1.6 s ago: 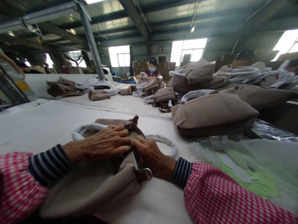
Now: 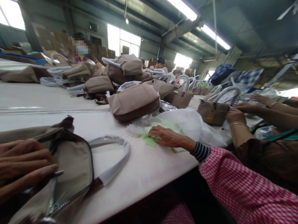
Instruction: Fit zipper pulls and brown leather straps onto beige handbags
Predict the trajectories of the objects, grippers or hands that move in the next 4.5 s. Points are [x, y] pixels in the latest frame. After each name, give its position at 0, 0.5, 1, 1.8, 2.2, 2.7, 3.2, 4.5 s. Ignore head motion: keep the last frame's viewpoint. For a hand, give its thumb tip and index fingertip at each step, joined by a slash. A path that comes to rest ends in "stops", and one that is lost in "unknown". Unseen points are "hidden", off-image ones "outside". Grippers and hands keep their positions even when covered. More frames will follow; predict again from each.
beige ribbed handbag: hidden hidden hidden [2, 203] outside outside [0, 199] outside
small green paper tag: hidden [149, 142] [153, 145] [59, 161] [58, 158] [57, 155] hidden hidden
right hand: [157, 141]/[149, 138] [155, 148]/[153, 143] [156, 149]/[158, 146] [57, 154]/[56, 152] [55, 150]/[53, 151] [73, 152]/[66, 156] [55, 168]/[54, 162] [94, 101]/[98, 102]

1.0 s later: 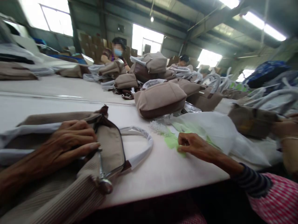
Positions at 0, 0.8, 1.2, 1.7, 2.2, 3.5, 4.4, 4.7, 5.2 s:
beige ribbed handbag: hidden [69, 163] [63, 168] [65, 167] [67, 160] [51, 137] [59, 164] [54, 168] [52, 172]
small green paper tag: [176, 144] [99, 141] [98, 139] [98, 137] hidden hidden hidden hidden hidden
coiled brown leather strap: hidden hidden hidden hidden [126, 91] [120, 95] [116, 112] [118, 114] [115, 118]
right hand: [179, 149]/[182, 146] [97, 136]/[96, 134] [96, 132]/[94, 133] [108, 137]/[103, 138] [96, 147]/[95, 141] [121, 95]/[124, 97] [127, 117]/[119, 114] [114, 109]/[112, 107] [110, 113]/[109, 111]

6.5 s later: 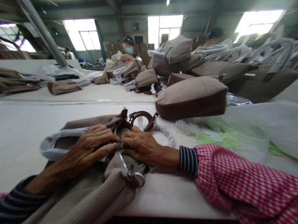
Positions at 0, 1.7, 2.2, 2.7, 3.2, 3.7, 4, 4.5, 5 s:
beige ribbed handbag: [88, 177] [97, 162] [98, 161] [94, 168] [96, 166] [98, 165] [97, 166] [99, 165] [96, 166]
thin clear plastic loop fastener: hidden hidden hidden hidden hidden hidden hidden [180, 125] [181, 170]
right hand: [123, 151]/[126, 150] [120, 141]/[114, 136] [173, 129]/[173, 131] [175, 133]/[174, 135] [178, 129]/[179, 133] [173, 136]/[176, 138] [172, 135]/[175, 138] [176, 119]/[178, 122] [185, 173]/[185, 179]

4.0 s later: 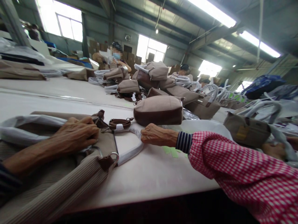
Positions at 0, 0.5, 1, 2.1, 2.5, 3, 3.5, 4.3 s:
beige ribbed handbag: [56, 169] [58, 169] [54, 169] [59, 167] [61, 166] [54, 178] [61, 177] [62, 176]
coiled brown leather strap: [120, 125] [120, 125] [120, 124] [120, 124] [120, 124] [119, 124] [115, 124] [114, 124]
thin clear plastic loop fastener: hidden [151, 129] [146, 164] [152, 147] [155, 147] [134, 136] [111, 138] [113, 132]
right hand: [144, 137]/[146, 140] [148, 123]/[149, 126] [149, 166]/[148, 170] [157, 151]/[158, 151] [156, 149]/[158, 147] [134, 139]/[138, 142] [114, 141]/[119, 143] [119, 135]/[117, 136]

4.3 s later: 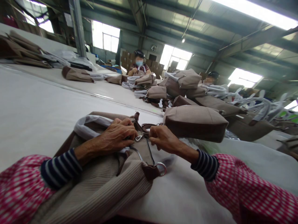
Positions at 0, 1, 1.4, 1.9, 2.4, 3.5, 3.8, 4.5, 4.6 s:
coiled brown leather strap: [148, 129] [155, 132] [156, 131] [155, 131] [156, 131] [156, 132] [156, 132] [154, 133] [154, 134]
thin clear plastic loop fastener: [147, 138] [139, 138] [135, 139] [136, 138] [135, 138] hidden hidden hidden hidden
left hand: [133, 141]/[130, 142] [132, 135]/[127, 138] [130, 135]/[126, 138] [131, 135]/[126, 138] [132, 136]/[127, 139] [126, 137]/[129, 136] [123, 137]/[126, 133] [122, 135]/[124, 140] [124, 136]/[125, 141]
right hand: [153, 141]/[150, 142] [146, 149]/[145, 148] [144, 151]/[141, 151] [143, 151]/[146, 152] [142, 149]/[142, 151] [134, 143]/[129, 136] [130, 140]/[124, 135] [132, 142]/[130, 142] [132, 144]/[129, 142]

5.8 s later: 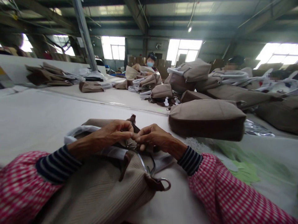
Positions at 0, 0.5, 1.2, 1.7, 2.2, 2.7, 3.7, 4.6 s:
left hand: [136, 135]/[131, 137] [132, 139]/[133, 141] [134, 137]/[137, 131] [134, 132]/[132, 137] stops
right hand: [137, 140]/[137, 142] [145, 136]/[140, 134] [144, 145]/[144, 148] [134, 132]/[137, 133] [136, 137]/[140, 133] [135, 134]/[139, 136] [133, 132]/[137, 136] [132, 132]/[135, 136]

